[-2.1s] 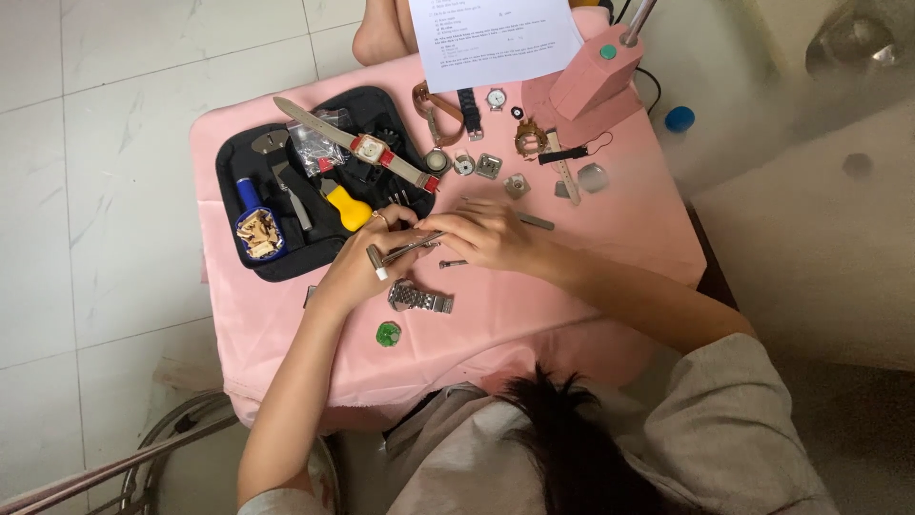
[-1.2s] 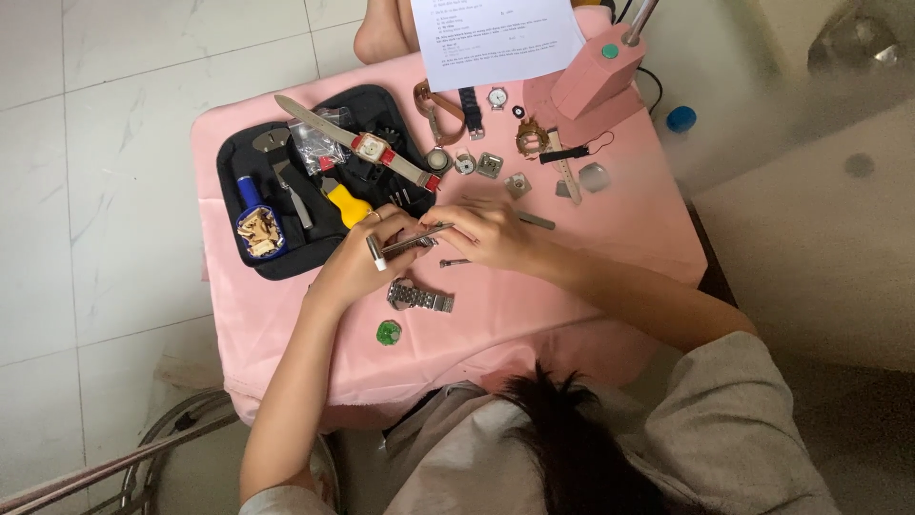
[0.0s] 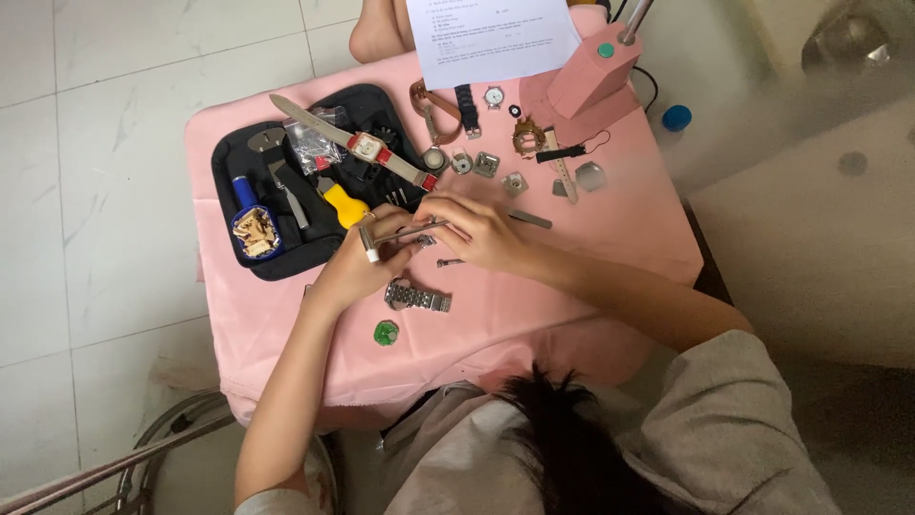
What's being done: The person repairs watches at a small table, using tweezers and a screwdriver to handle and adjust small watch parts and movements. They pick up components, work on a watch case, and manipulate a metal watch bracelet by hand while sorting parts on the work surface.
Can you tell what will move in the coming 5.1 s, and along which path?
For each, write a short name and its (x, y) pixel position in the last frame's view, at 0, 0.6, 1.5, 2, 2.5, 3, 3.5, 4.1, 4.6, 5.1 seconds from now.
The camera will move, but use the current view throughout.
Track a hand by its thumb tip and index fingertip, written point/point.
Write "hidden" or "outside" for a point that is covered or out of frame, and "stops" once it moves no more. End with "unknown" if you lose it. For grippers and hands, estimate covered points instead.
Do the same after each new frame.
small watchmaker's hammer with white tip: (403, 233) (402, 234) (460, 174) (456, 176) (457, 178) (459, 172) (466, 168) (458, 175) (445, 200) (446, 213)
left hand: (413, 250)/(424, 228) (424, 239)/(426, 230) (423, 232)/(431, 227) (422, 232)/(431, 227) (423, 234)/(431, 230) (421, 233)/(427, 229) (422, 235)/(429, 230) (422, 235)/(432, 231) (416, 241)/(425, 240) (414, 242)/(421, 242)
right hand: (428, 220)/(415, 211) (423, 224)/(415, 213) (478, 174)/(477, 175) (471, 182)/(474, 186) (477, 180)/(480, 180) (478, 171)/(478, 175) (483, 173)/(482, 175) (477, 175)/(476, 182) (468, 195)/(465, 199) (466, 210)/(463, 211)

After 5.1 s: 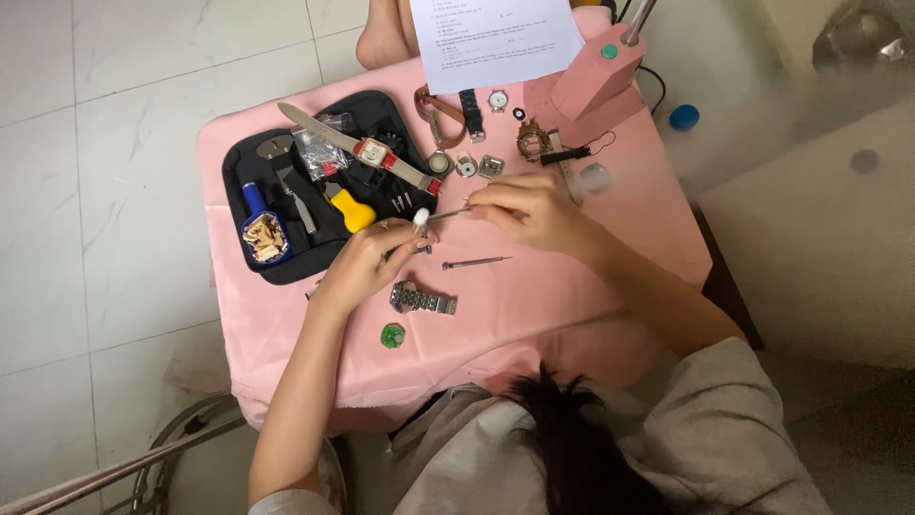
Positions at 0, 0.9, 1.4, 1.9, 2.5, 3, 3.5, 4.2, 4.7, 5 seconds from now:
small watchmaker's hammer with white tip: (452, 213) (454, 204) (425, 237) (429, 239) (435, 235) (429, 241) (417, 247) (448, 227) (440, 242) (435, 248)
right hand: (471, 210)/(468, 211) (478, 197)/(478, 203) (440, 236)/(434, 228) (448, 235)/(441, 231) (460, 233)/(449, 229) (452, 235)/(443, 231) (439, 236)/(434, 231) (474, 227)/(466, 222) (466, 237)/(465, 233) (459, 236)/(460, 230)

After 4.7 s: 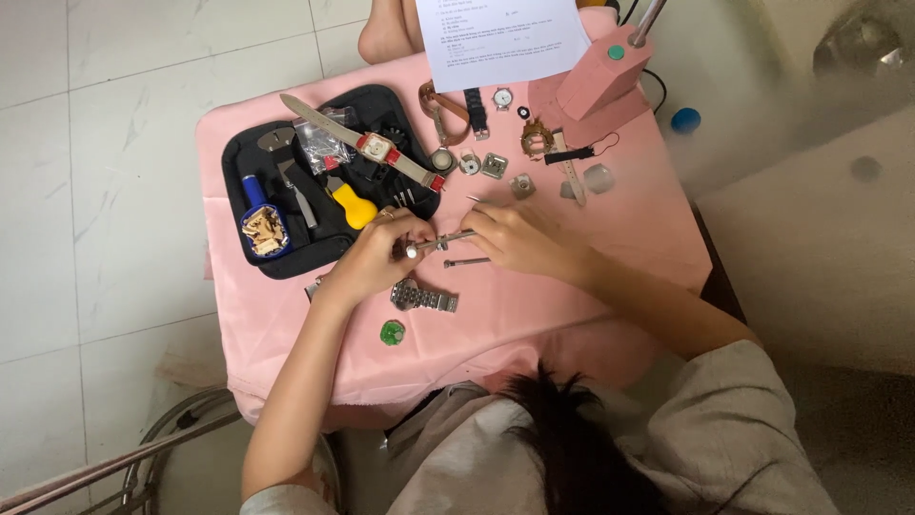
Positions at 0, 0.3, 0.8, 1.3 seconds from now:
small watchmaker's hammer with white tip: (442, 240) (437, 246) (420, 247) (423, 247)
right hand: (468, 236)/(467, 232) (461, 235)/(462, 229) (454, 233)/(442, 225) (451, 236)/(444, 224)

